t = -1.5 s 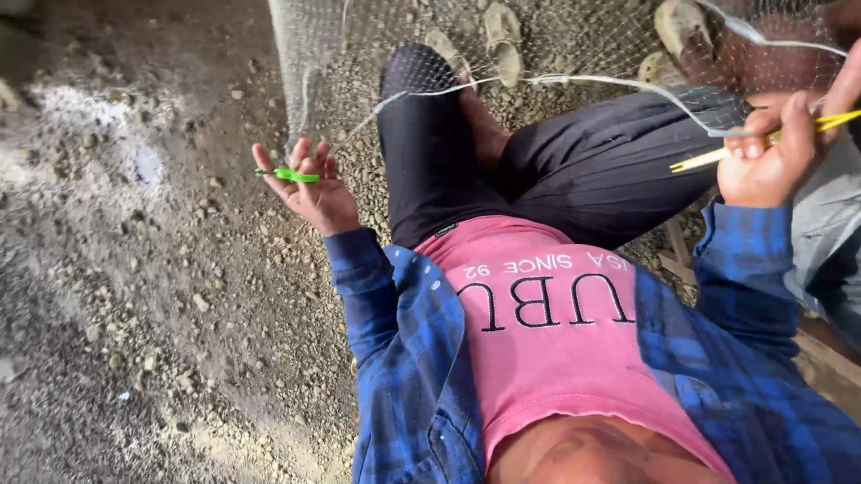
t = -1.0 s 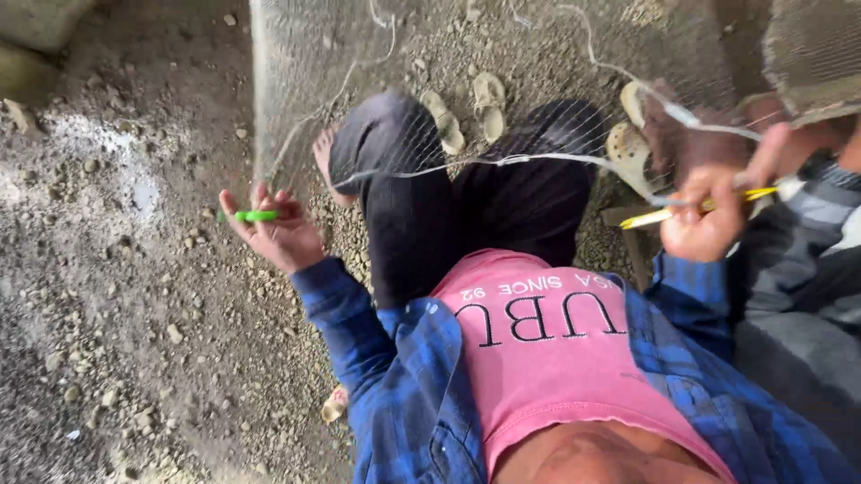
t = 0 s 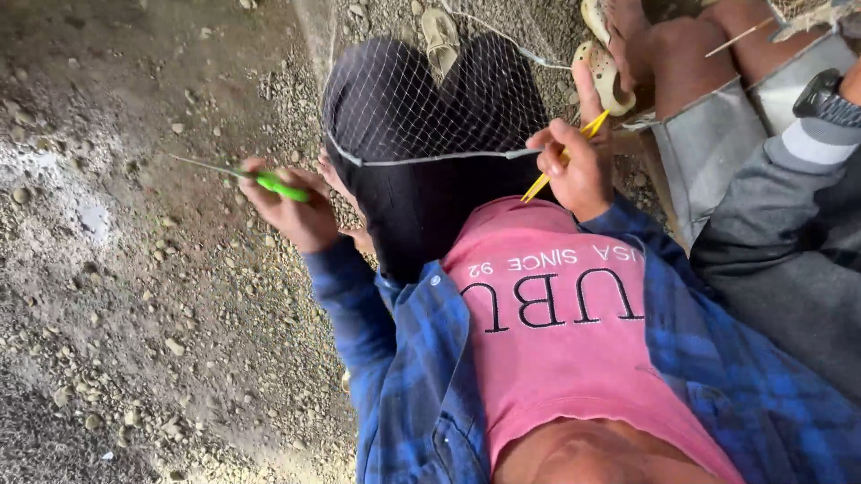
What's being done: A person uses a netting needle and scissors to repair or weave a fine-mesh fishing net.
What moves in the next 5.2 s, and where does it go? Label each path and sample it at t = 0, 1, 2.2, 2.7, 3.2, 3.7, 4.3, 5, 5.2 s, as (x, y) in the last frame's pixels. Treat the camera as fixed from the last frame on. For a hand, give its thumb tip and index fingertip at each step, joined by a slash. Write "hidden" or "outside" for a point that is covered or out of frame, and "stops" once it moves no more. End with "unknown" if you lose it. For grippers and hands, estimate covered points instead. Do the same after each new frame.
green-handled scissors: (261, 180) (276, 199) (409, 203) (436, 200) (450, 247) (437, 272) (436, 243) stops
yellow netting needle: (565, 156) (503, 149) (475, 155) (481, 151) (482, 150) (477, 151) (493, 149) (458, 170) (459, 168)
fine-mesh fishing net: (430, 94) (402, 121) (394, 118) (397, 125) (394, 131) (385, 136) (386, 143) (388, 133) (385, 129)
left hand: (282, 172)/(266, 164) (285, 187)/(266, 181) (413, 227)/(399, 195) (446, 228)/(457, 195) (438, 259)/(427, 248) (440, 257)/(445, 256) (484, 316)/(519, 322) (394, 171)/(397, 161) (407, 159)/(418, 143)
right hand: (552, 122)/(577, 67) (502, 104)/(500, 112) (462, 122)/(476, 122) (465, 126)/(480, 118) (466, 123)/(481, 118) (449, 125)/(449, 119) (465, 125)/(463, 134) (433, 154)/(433, 151) (431, 152)/(432, 142)

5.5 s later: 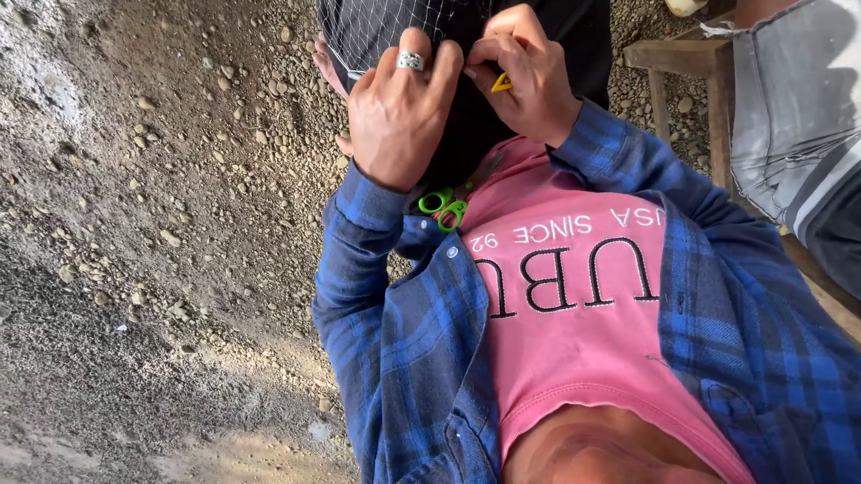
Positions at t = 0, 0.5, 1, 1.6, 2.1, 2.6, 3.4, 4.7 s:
yellow netting needle: (502, 83) (524, 78) (523, 72) (522, 71) (526, 58) (518, 66) (524, 96) (525, 98)
fine-mesh fishing net: (397, 23) (411, 17) (406, 32) (403, 31) (404, 32) (403, 41) (414, 39) (419, 34)
left hand: (433, 68)/(442, 56) (422, 57)/(457, 51) (429, 98)/(441, 78) (440, 87)/(456, 65) (424, 98)/(445, 71) (420, 103)/(422, 90) (421, 112)/(422, 95) (468, 82)/(464, 76)
right hand: (469, 64)/(474, 59) (475, 72)/(467, 58) (480, 54)/(475, 59) (477, 67)/(476, 64) (477, 42)/(483, 48) (487, 4)/(500, 20) (507, 59)/(520, 52) (513, 71)/(520, 62)

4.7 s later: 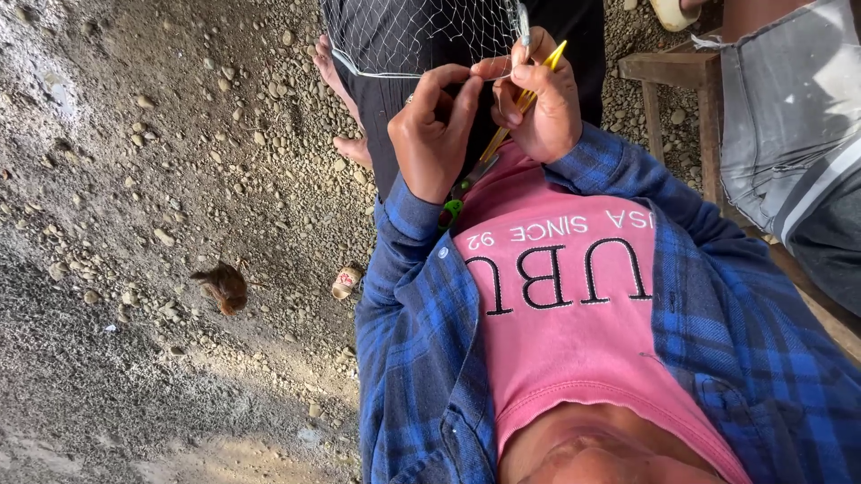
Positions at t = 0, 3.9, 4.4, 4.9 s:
yellow netting needle: (525, 101) (400, 152) stops
fine-mesh fishing net: (424, 34) outside stops
left hand: (470, 82)/(466, 77) (436, 158)/(438, 159) (432, 160)/(433, 161) (430, 157)/(431, 156)

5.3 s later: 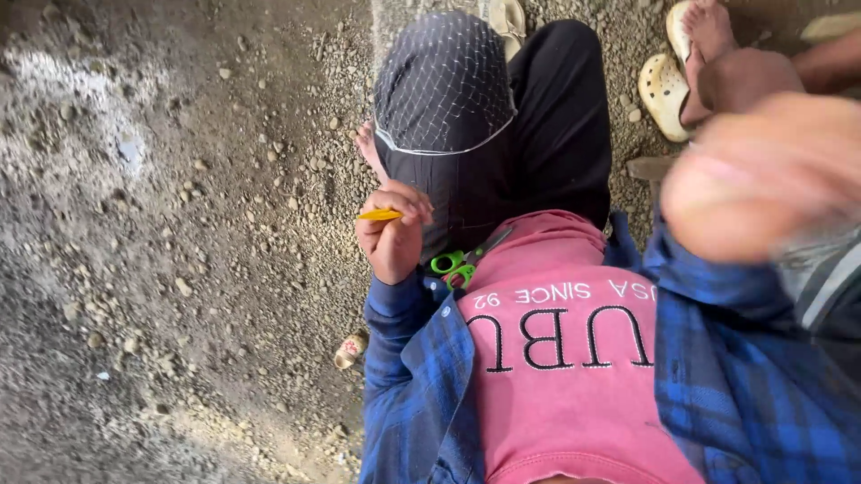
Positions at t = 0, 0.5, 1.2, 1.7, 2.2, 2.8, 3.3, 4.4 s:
yellow netting needle: (381, 215) (457, 193) (456, 183) (452, 154) (454, 151) (456, 148) (436, 169) (465, 154)
left hand: (410, 209)/(412, 215) (434, 173)/(447, 149) (481, 166)/(473, 136) (472, 143)/(474, 146) (472, 142)/(473, 145) (475, 143)/(474, 145) (463, 154)/(462, 153) (480, 148)/(480, 148)
right hand: (683, 139)/(689, 144) (500, 114)/(499, 125) (510, 128)/(509, 128) (510, 133)/(512, 131) (497, 133)/(500, 127) (503, 132)/(509, 125) (497, 136)/(506, 127) (490, 142)/(487, 135)

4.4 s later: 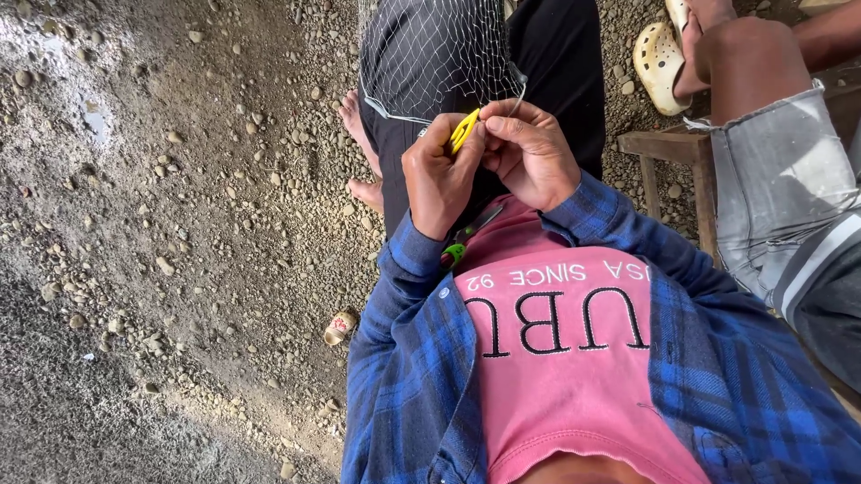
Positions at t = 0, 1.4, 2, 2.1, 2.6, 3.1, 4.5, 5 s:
green-handled scissors: (465, 238) (465, 238) (435, 234) (418, 233) (453, 230) (457, 239) (454, 235) (486, 162)
yellow netting needle: (461, 132) (462, 246) (414, 246) (383, 241) (448, 245) (452, 246) (400, 234) (446, 200)
fine-mesh fishing net: (439, 58) (448, 55) (448, 51) (446, 51) (443, 50) (450, 52) (454, 48) (456, 49)
left hand: (477, 126)/(477, 126) (444, 239)/(440, 240) (421, 258)/(437, 232) (414, 254)/(427, 223) (447, 255)/(442, 226) (448, 260)/(452, 237) (430, 263)/(447, 232) (474, 202)/(506, 174)
right hand: (487, 119)/(484, 111) (520, 95)/(516, 98) (518, 82)/(520, 78) (523, 77)/(523, 73) (501, 100)/(505, 95) (514, 95)/(513, 96) (530, 94)/(533, 92) (527, 100)/(524, 99)

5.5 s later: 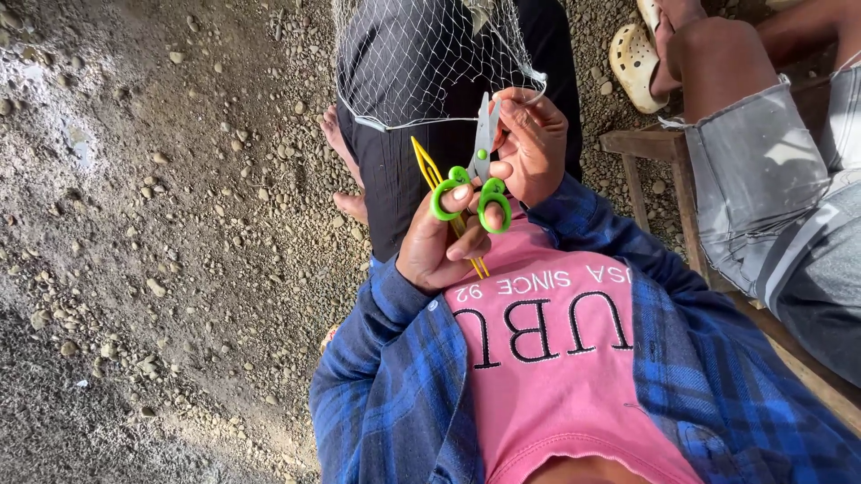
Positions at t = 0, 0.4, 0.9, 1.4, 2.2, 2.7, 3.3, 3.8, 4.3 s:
green-handled scissors: (479, 168) (477, 167) (471, 160) (473, 159) (459, 180) (462, 179) (456, 122) (423, 104) (456, 162)
yellow netting needle: (448, 206) (447, 207) (447, 203) (448, 202) (428, 214) (432, 213) (439, 143) (405, 130) (449, 197)
left hand: (468, 192)/(507, 175) (465, 191)/(504, 174) (463, 179)/(476, 193) (467, 177)/(497, 164) (459, 208)/(485, 184) (462, 208)/(486, 182) (487, 123)/(454, 96) (471, 119)/(434, 87) (453, 202)/(444, 154)
right hand: (505, 103)/(501, 101) (503, 104)/(497, 100) (495, 107)/(493, 103) (490, 108)/(489, 104) (535, 81)/(515, 77) (517, 93)/(519, 89) (509, 112)/(507, 103) (495, 116)/(502, 104) (491, 119)/(488, 94)

